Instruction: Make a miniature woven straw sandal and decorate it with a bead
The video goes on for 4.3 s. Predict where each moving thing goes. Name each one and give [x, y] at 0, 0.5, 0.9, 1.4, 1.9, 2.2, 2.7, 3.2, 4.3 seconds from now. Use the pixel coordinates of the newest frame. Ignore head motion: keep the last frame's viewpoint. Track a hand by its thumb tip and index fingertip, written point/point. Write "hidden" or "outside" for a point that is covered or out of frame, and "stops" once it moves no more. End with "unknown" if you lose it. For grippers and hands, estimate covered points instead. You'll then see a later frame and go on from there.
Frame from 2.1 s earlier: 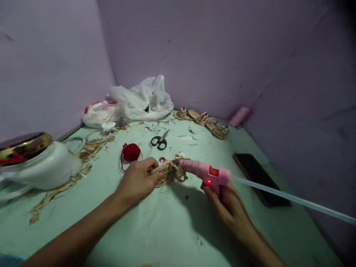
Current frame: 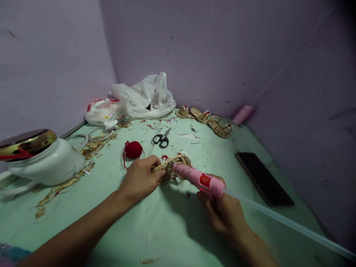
miniature woven straw sandal: [171, 169] [171, 169] [168, 167] [177, 174] [179, 176] [180, 176] [177, 171] [179, 172] [183, 179]
pink hot glue gun: [204, 183] [223, 165] [203, 153] stops
left hand: [162, 172]/[161, 172] [162, 169]/[159, 171] [160, 167]/[155, 169] [174, 174]/[164, 173] [175, 177]/[166, 175] [175, 178]/[167, 176] [172, 173]/[164, 173] [178, 175]/[168, 175] [178, 181]/[171, 180]
right hand: [202, 194]/[194, 181] [219, 171]/[214, 176] [207, 155]/[205, 159] [198, 174]/[194, 160] [189, 179]/[191, 165] [196, 181]/[198, 167] [205, 176]/[201, 171] [196, 175]/[192, 174] [207, 170]/[205, 165]

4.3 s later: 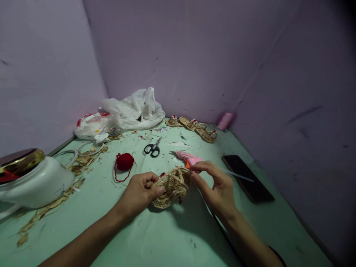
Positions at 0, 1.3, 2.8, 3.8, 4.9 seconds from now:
miniature woven straw sandal: [171, 186] [174, 175] [164, 173] [166, 195] [169, 199]
left hand: [167, 189]/[162, 189] [148, 174]/[148, 162] [153, 176]/[154, 179] [155, 187]/[162, 182] [160, 193]/[168, 192]
right hand: [192, 176]/[190, 171] [177, 184]/[179, 189] [163, 192]/[164, 193] [179, 191]/[172, 183] [180, 193]/[171, 190]

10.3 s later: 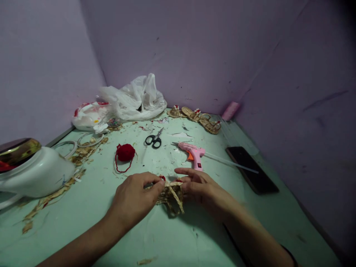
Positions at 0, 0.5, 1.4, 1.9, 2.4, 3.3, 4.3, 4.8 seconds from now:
miniature woven straw sandal: [170, 194] [170, 188] [170, 192] [169, 193] [168, 193] [169, 187] [171, 179] [171, 181]
right hand: [180, 188]/[177, 171] [174, 184]/[181, 173] [172, 189]/[183, 176] [172, 190]/[186, 176] [173, 190]/[186, 176] [191, 162]/[189, 155] [181, 176]/[175, 168] [177, 179]/[175, 171]

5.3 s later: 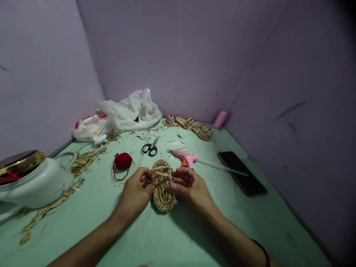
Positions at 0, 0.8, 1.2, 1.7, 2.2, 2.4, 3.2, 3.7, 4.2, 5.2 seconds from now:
miniature woven straw sandal: [163, 186] [159, 173] [160, 172] [167, 175] [173, 186] [170, 198] [166, 178] [165, 183] [164, 191] [166, 182]
left hand: [158, 187]/[153, 178] [151, 174]/[160, 167] [148, 169]/[161, 167] [157, 179]/[167, 173] [153, 178]/[156, 172] [158, 183]/[157, 176] [153, 179]/[155, 170] [158, 184]/[157, 178] [161, 188]/[162, 186] [158, 175]/[161, 177]
right hand: [171, 188]/[178, 173] [184, 176]/[186, 166] [180, 177]/[183, 167] [177, 180]/[180, 170] [180, 176]/[178, 167] [175, 182]/[174, 172] [174, 185]/[173, 170] [174, 182]/[172, 179] [170, 187]/[167, 185] [172, 176]/[171, 177]

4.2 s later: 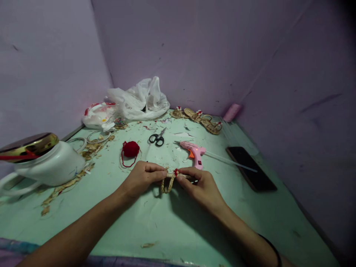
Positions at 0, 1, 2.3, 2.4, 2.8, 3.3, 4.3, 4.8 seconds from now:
miniature woven straw sandal: [171, 179] [174, 170] [173, 168] [174, 167] [173, 163] [173, 164] [175, 160] [172, 158]
left hand: [169, 175]/[170, 174] [167, 163]/[169, 166] [154, 150]/[154, 151] [155, 153]/[154, 153] [171, 173]/[166, 181] [171, 174]/[165, 180] [173, 173]/[167, 177] [164, 169]/[163, 173]
right hand: [177, 175]/[174, 174] [180, 165]/[178, 166] [182, 166]/[182, 164] [182, 165]/[183, 163] [184, 164]/[185, 160] [184, 165]/[184, 162] [180, 170]/[185, 164] [184, 167]/[188, 162]

